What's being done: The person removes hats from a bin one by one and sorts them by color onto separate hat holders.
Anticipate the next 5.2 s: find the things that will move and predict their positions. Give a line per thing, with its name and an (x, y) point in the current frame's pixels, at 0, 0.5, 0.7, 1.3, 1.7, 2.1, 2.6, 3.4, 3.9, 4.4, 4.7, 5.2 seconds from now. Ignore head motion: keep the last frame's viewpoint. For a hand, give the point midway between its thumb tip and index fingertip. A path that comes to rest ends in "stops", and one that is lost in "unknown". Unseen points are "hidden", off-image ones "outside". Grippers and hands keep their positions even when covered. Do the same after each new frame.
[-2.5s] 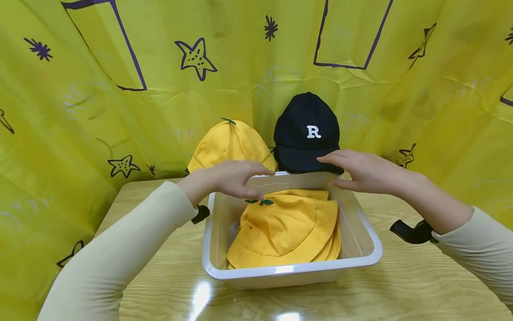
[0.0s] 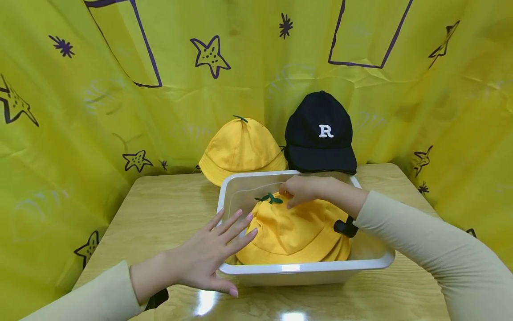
yellow bucket hat with green sprout: (293, 228) (292, 228) (292, 228) (296, 225) (297, 218) (292, 205) (287, 203) (271, 201) (264, 196) (245, 148) (243, 142) hidden
left hand: (251, 262) (253, 264) (254, 264) (252, 264) (247, 263) (234, 246) (232, 219) (234, 200) (224, 185) (206, 144) (204, 140) unknown
right hand: (291, 204) (294, 211) (291, 211) (292, 202) (299, 193) (314, 177) (324, 159) (309, 152) (303, 149) (296, 167) (280, 178) unknown

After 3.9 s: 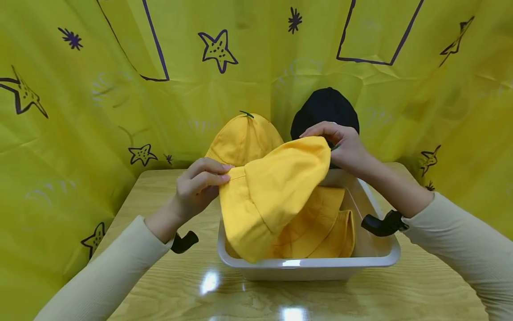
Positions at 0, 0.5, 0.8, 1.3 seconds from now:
yellow bucket hat with green sprout: (273, 192) (255, 142) (253, 136) hidden
left hand: (231, 180) (214, 139) (211, 135) unknown
right hand: (310, 146) (303, 163) (286, 175) unknown

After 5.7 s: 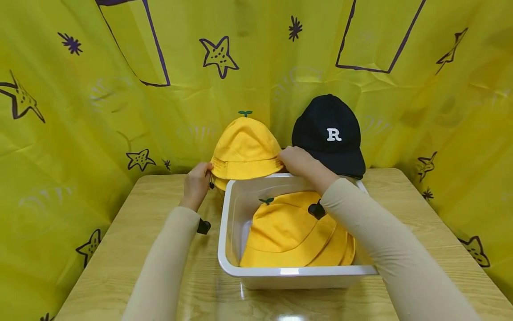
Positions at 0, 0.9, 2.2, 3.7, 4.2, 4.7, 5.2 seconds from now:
yellow bucket hat with green sprout: (287, 229) (287, 229) (287, 229) (294, 235) (298, 229) (296, 219) (297, 203)
left hand: (215, 168) (222, 179) (260, 264) (259, 272) (260, 273) (249, 263) (235, 222)
right hand: (289, 165) (279, 162) (273, 201) (295, 210) (298, 203) (303, 192) (314, 165)

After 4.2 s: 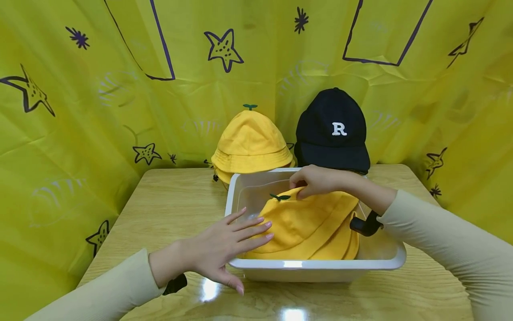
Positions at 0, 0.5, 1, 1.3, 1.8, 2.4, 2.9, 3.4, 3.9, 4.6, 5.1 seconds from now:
yellow bucket hat with green sprout: (301, 224) (299, 214) (300, 199) (294, 188) (268, 180) (271, 184) (272, 180) (265, 155) (258, 146) (264, 141) (260, 137)
left hand: (263, 267) (252, 256) (237, 216) (236, 208) (244, 199) (237, 184) (231, 167) (219, 150) (211, 146) (209, 163) unknown
right hand: (302, 199) (307, 187) (318, 160) (323, 140) (316, 123) (320, 131) (317, 135) (304, 175) (299, 174) (317, 136) (331, 128)

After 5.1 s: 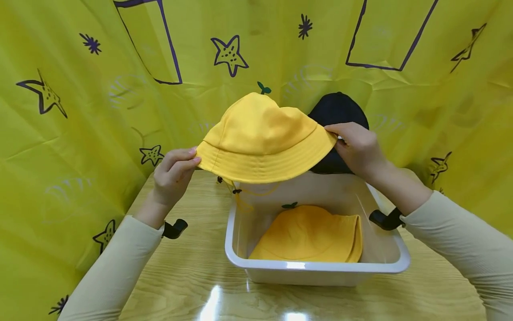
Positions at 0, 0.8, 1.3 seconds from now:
yellow bucket hat with green sprout: (264, 140) (259, 126) (243, 88)
right hand: (334, 131) (328, 116) (318, 90)

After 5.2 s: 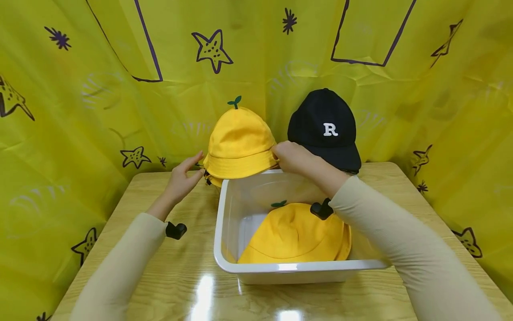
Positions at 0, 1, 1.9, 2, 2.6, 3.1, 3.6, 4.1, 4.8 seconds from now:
yellow bucket hat with green sprout: (295, 235) (295, 235) (295, 235) (295, 235) (295, 235) (294, 232) (291, 216) (293, 193) (291, 169)
left hand: (206, 161) (228, 213) unknown
right hand: (282, 162) (274, 194) (302, 208) (305, 210) (309, 220) (293, 211) (293, 192) (308, 171) (334, 134)

